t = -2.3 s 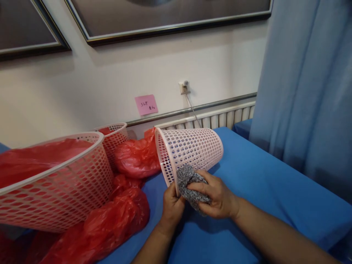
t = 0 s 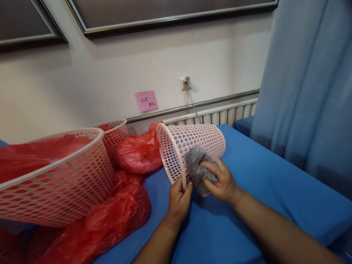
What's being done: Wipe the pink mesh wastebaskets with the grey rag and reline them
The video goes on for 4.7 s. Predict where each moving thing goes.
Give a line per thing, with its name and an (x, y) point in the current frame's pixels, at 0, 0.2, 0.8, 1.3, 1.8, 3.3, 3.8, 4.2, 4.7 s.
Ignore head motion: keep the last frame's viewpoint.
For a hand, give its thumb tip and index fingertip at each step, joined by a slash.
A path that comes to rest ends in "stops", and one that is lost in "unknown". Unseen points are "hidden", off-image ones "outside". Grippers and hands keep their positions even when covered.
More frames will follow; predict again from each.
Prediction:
grey rag: (199, 169) (225, 149) (214, 151) (202, 163) (219, 149) (197, 173) (214, 151) (222, 148) (198, 172)
left hand: (192, 181)/(194, 173) (192, 184)/(194, 175) (188, 189)/(199, 174) (191, 186)/(200, 178) (191, 184)/(194, 175) (190, 179)/(193, 173) (191, 188)/(196, 181) (185, 190)/(193, 176) (189, 187)/(197, 176)
right hand: (206, 177)/(200, 163) (225, 148)/(227, 142) (216, 158)/(217, 146) (205, 177)/(200, 163) (221, 154)/(223, 144) (204, 184)/(194, 173) (214, 162)/(214, 148) (223, 153)/(225, 144) (202, 188)/(193, 176)

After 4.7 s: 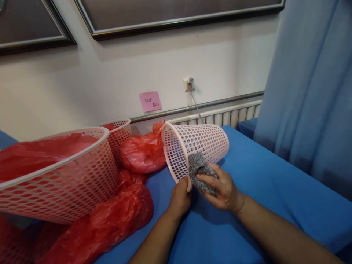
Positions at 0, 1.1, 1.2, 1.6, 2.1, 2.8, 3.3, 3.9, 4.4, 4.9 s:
grey rag: (201, 173) (227, 149) (234, 151) (205, 174) (204, 170) (204, 166) (207, 161) (235, 148) (201, 169) (209, 160)
left hand: (191, 188)/(199, 177) (198, 185)/(201, 175) (198, 186)/(202, 175) (198, 189)/(206, 178) (196, 188)/(207, 173) (191, 188)/(194, 189) (187, 191)/(196, 184) (184, 190)/(196, 177) (188, 186)/(191, 186) (187, 192)/(193, 184)
right hand: (206, 189)/(196, 178) (228, 154)/(229, 146) (233, 149)/(235, 145) (208, 186)/(201, 172) unknown

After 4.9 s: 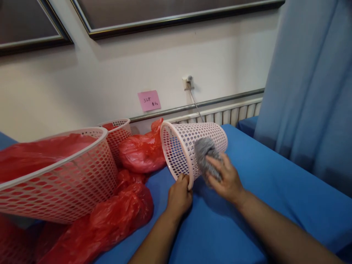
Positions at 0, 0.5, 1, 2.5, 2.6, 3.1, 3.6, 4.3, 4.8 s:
pink mesh wastebasket: (191, 149) (192, 151) (199, 147) (190, 151) (190, 151) (190, 149) (188, 152) stops
grey rag: (207, 158) (227, 146) (202, 171) (206, 156) (222, 145) (201, 170) (209, 158) (230, 149) (230, 150)
left hand: (187, 191)/(193, 183) (187, 191)/(193, 185) (196, 184)/(195, 181) (191, 191)/(196, 190) (191, 191)/(196, 190) (190, 192)/(195, 187) (192, 195)/(196, 189) (194, 187)/(198, 189) (193, 190)/(198, 189)
right hand: (210, 173)/(207, 157) (226, 153)/(227, 142) (208, 187)/(198, 174) (213, 166)/(212, 150) (222, 157)/(226, 142) (207, 183)/(196, 170) (214, 170)/(210, 154) (227, 151)/(229, 140) (227, 153)/(228, 142)

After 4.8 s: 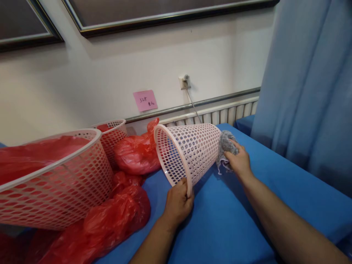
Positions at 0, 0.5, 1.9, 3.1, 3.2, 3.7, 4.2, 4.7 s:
grey rag: (227, 150) (202, 164) (205, 161) (225, 150) (229, 151) (196, 178) (230, 149) (214, 152)
left hand: (190, 191)/(196, 190) (192, 189)/(195, 187) (193, 194)/(193, 181) (182, 195)/(196, 182) (183, 195)/(197, 180) (193, 189)/(192, 175) (192, 188)/(197, 177) (193, 186)/(200, 179)
right hand: (224, 152)/(225, 141) (207, 181)/(200, 165) (210, 176)/(204, 160) (222, 153)/(223, 143) (226, 149)/(229, 141) (201, 198)/(189, 184) (227, 148)/(230, 140) (217, 161)/(215, 149)

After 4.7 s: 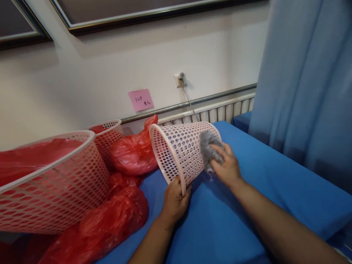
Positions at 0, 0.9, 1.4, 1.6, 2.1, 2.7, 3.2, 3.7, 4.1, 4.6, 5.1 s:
pink mesh wastebasket: (183, 153) (181, 155) (188, 150) (190, 147) (186, 150) (186, 147) stops
grey rag: (210, 150) (203, 158) (195, 174) (191, 180) (209, 149) (186, 167) (223, 146) (192, 170) (216, 148) (212, 142) (192, 160)
left hand: (190, 186)/(197, 178) (189, 189)/(194, 180) (192, 189)/(197, 186) (190, 187)/(191, 181) (185, 181)/(188, 173) (185, 183)/(190, 176) (183, 180)/(188, 176) (188, 175)/(192, 168) (182, 178)/(186, 179) (182, 176)/(187, 175) (182, 178)/(188, 175)
right hand: (214, 160)/(211, 147) (211, 168)/(205, 154) (200, 189)/(192, 172) (196, 199)/(185, 182) (213, 157)/(212, 144) (192, 182)/(184, 166) (222, 145)/(226, 136) (199, 180)/(190, 165) (213, 151)/(218, 139) (213, 146)/(214, 137) (200, 169)/(193, 156)

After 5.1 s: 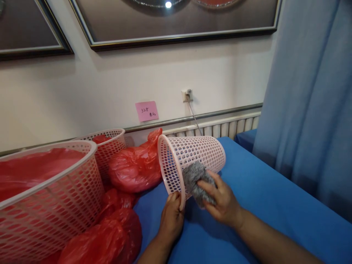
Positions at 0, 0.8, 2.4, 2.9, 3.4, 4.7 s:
pink mesh wastebasket: (189, 164) (191, 170) hidden (190, 174) (194, 169) (191, 170)
grey rag: (198, 183) (194, 202) (206, 197) (233, 159) (202, 196) (233, 161)
left hand: (185, 201)/(192, 198) (190, 208)/(192, 194) unknown
right hand: (207, 194)/(200, 179) (204, 215)/(191, 201) (213, 221)/(199, 207) (234, 161)/(233, 153) (209, 211)/(199, 197) (233, 160)/(235, 153)

